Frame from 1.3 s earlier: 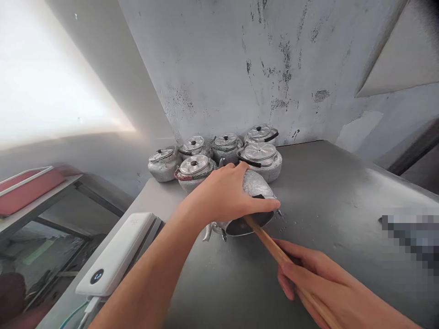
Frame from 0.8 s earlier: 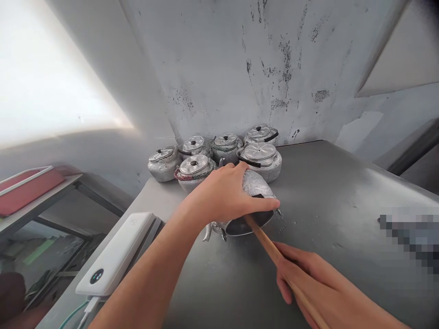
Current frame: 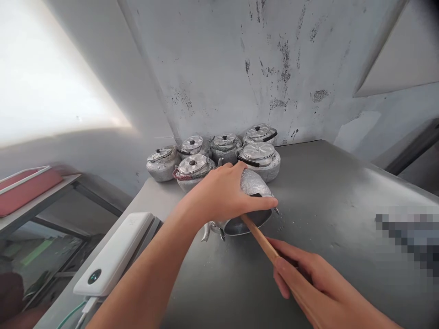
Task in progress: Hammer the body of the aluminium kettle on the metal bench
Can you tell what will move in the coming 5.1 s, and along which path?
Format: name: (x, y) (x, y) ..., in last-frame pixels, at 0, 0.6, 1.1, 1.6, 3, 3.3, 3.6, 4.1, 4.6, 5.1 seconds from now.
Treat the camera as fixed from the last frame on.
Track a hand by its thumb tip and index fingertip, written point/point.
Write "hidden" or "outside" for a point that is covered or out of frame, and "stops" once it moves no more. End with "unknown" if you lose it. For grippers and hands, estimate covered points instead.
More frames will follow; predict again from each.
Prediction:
right hand: (272, 253)/(282, 288) (273, 248)/(285, 283) (272, 252)/(288, 289) (269, 253)/(292, 287) (275, 247)/(286, 286) (274, 251)/(285, 290) (273, 253)/(290, 292) (275, 251)/(290, 280) (272, 249)/(280, 284) (272, 242)/(280, 281)

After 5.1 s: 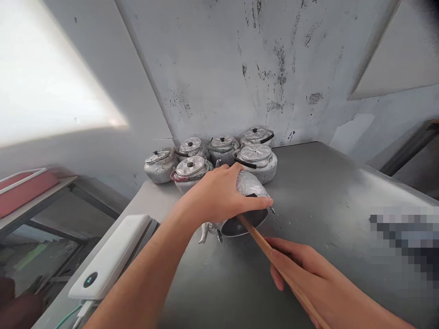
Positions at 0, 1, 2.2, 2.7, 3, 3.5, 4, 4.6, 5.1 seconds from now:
lidless aluminium kettle: (241, 204) (243, 203) (243, 204) (222, 202) (223, 201) (241, 217) (240, 222) (238, 219) (239, 223)
wooden-handled hammer: (268, 250) (269, 250) hidden (309, 231) (321, 193) (328, 183) (312, 198) (310, 203) (306, 204)
left hand: (273, 200)/(244, 186) (276, 203)/(247, 184) (275, 205)/(247, 181) (225, 163)/(216, 169) (227, 176)/(223, 169) (232, 192)/(244, 189) (229, 196)/(240, 194) (228, 196)/(241, 190) (231, 197)/(243, 194)
right hand: (268, 242)/(276, 281) (269, 249)/(289, 287) unknown

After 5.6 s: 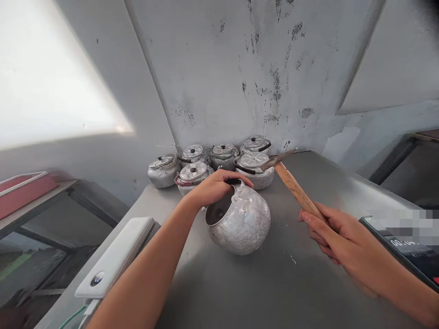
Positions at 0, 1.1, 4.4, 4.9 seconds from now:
lidless aluminium kettle: (239, 219) (235, 224) (210, 223) (211, 221)
left hand: (231, 194)/(254, 190) (220, 188)/(248, 180) (222, 185)/(225, 186) (220, 194)/(225, 186)
right hand: (300, 211)/(309, 231) (301, 218)/(312, 241) unknown

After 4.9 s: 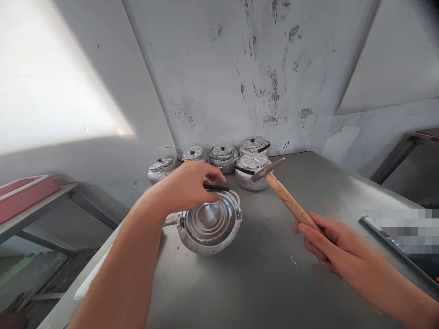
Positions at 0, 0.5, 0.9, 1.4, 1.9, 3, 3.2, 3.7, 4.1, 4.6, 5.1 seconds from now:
lidless aluminium kettle: (210, 222) (230, 201) (237, 200) (244, 213) (240, 215) (244, 210) stops
wooden-handled hammer: hidden (295, 225) (284, 237) (276, 254) (268, 258) (267, 251) (267, 252) (266, 253) (266, 253) (263, 255) (267, 252)
left hand: (218, 195)/(224, 187) (223, 179)/(233, 177) (238, 185)/(243, 174) (245, 218)/(258, 184) (265, 221)/(256, 173) (274, 201)/(255, 180) (275, 204)/(256, 181) (276, 204)/(258, 181) (269, 202)/(257, 181) (274, 206)/(257, 180) (273, 202)/(257, 180)

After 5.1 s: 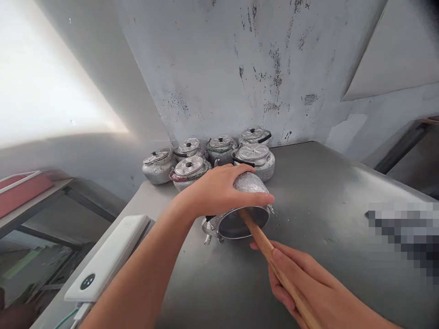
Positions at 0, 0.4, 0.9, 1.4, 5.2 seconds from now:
left hand: (275, 197)/(257, 173) (276, 197)/(257, 173) (275, 197)/(256, 173) (280, 200)/(258, 174) (284, 210)/(259, 177)
right hand: (270, 247)/(266, 278) (267, 248)/(254, 269) (262, 246)/(256, 271) (263, 250)/(278, 286) (263, 255)/(258, 267)

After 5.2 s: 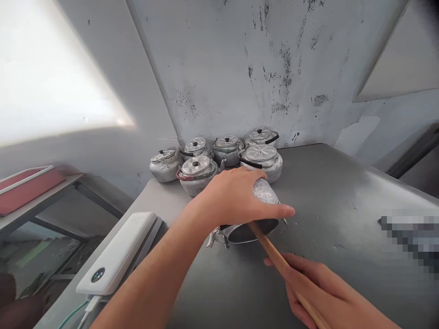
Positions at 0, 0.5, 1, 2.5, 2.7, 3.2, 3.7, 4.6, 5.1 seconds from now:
wooden-handled hammer: (276, 257) (283, 258) hidden (285, 257) stops

